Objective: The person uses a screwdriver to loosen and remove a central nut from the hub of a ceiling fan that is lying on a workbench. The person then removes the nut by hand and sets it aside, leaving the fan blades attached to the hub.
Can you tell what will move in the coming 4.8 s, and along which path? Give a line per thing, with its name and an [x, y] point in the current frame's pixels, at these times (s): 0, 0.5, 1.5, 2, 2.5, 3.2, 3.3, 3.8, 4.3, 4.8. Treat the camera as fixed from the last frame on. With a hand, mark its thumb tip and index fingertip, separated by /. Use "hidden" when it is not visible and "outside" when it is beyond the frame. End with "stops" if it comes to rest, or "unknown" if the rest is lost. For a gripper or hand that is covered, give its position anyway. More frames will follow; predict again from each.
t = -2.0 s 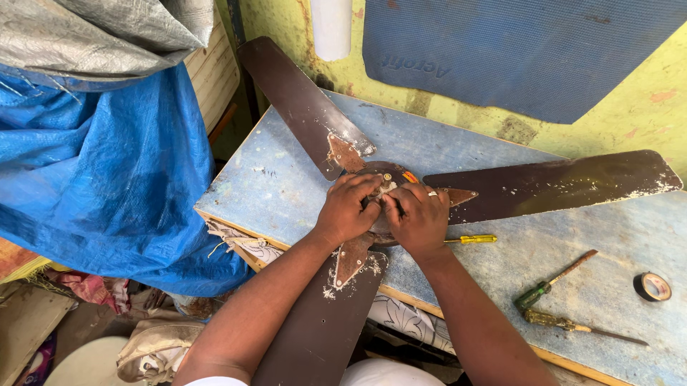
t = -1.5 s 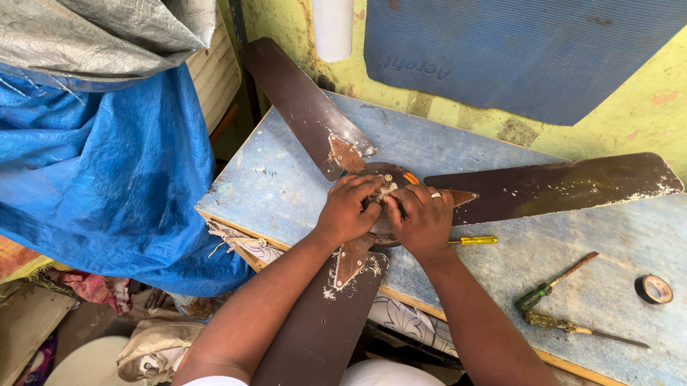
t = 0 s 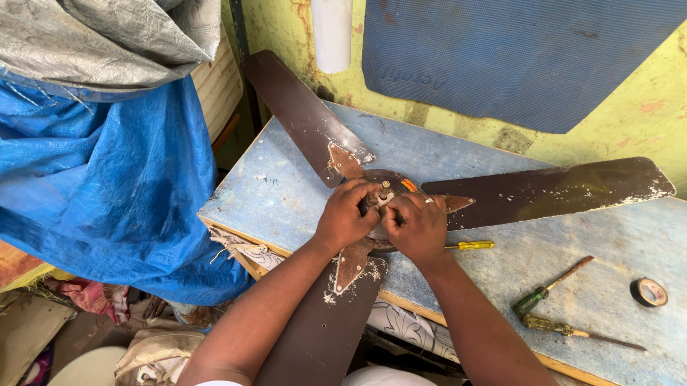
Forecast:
small off-white clamp piece: [383, 198] [390, 208] [419, 221] [468, 252] [503, 255] [543, 258] stops
yellow-handled screwdriver: [470, 246] [470, 246] [470, 246] [470, 246] [470, 246] [470, 246] [470, 246] [470, 246] [462, 255] [458, 215]
left hand: [374, 213]/[377, 187] [377, 212]/[376, 200] [416, 222]/[423, 218] [470, 250]/[474, 249] [530, 267]/[531, 264] [542, 309]/[549, 287] [513, 311]/[521, 290] [388, 215]/[382, 187] [386, 201]/[383, 189] [387, 195]/[391, 182]
right hand: [391, 208]/[395, 205] [399, 217]/[404, 212] [440, 232]/[451, 233] [515, 254]/[521, 251] [555, 263]/[553, 262] [563, 283]/[571, 278] [547, 296]/[557, 290] [476, 279]/[472, 264] [467, 263]/[455, 250] [456, 225]/[457, 206]

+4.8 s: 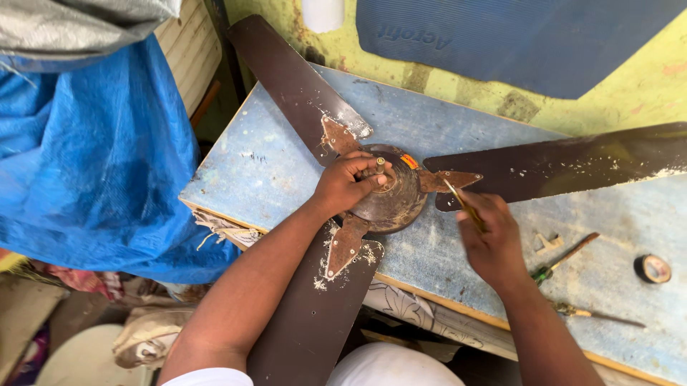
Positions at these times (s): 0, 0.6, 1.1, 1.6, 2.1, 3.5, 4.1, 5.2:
yellow-handled screwdriver: [464, 204] [399, 159] [381, 156] [386, 154] [396, 165] [452, 238] [456, 246] [448, 257]
left hand: [386, 181]/[389, 166] [387, 180]/[381, 168] [386, 180]/[381, 168] [386, 178]/[382, 168] [387, 177]/[382, 168] [386, 175]/[376, 167] [387, 183]/[383, 171] [388, 188]/[377, 174]
right hand: [461, 215]/[464, 194] [423, 171]/[409, 156] [401, 159]/[399, 150] [407, 164]/[400, 157] [414, 185]/[402, 166] [444, 244]/[446, 228] [447, 260]/[448, 242] [445, 269]/[445, 255]

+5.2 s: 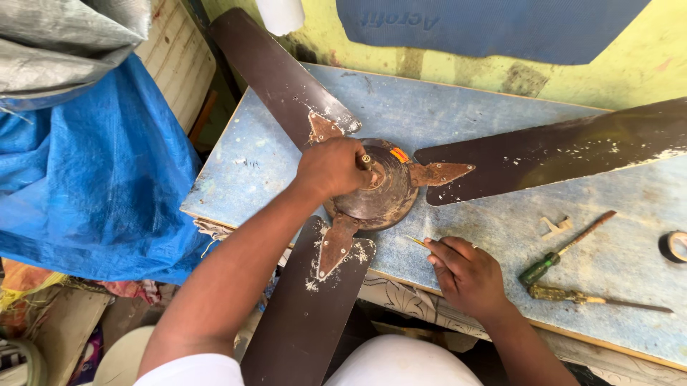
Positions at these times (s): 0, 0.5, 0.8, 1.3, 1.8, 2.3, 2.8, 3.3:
yellow-handled screwdriver: [427, 246] [442, 252] [450, 242] [488, 225] [462, 165] [433, 156] [421, 155] [405, 157]
left hand: [366, 181]/[355, 167] [361, 189]/[358, 171] [354, 192]/[357, 161] [366, 178]/[354, 165] stops
right hand: [430, 258]/[428, 243] [433, 257]/[443, 248] [448, 249]/[456, 235] [486, 235]/[493, 224] [466, 161]/[484, 141] [435, 158]/[441, 131] [420, 161]/[422, 127] [405, 162]/[399, 138]

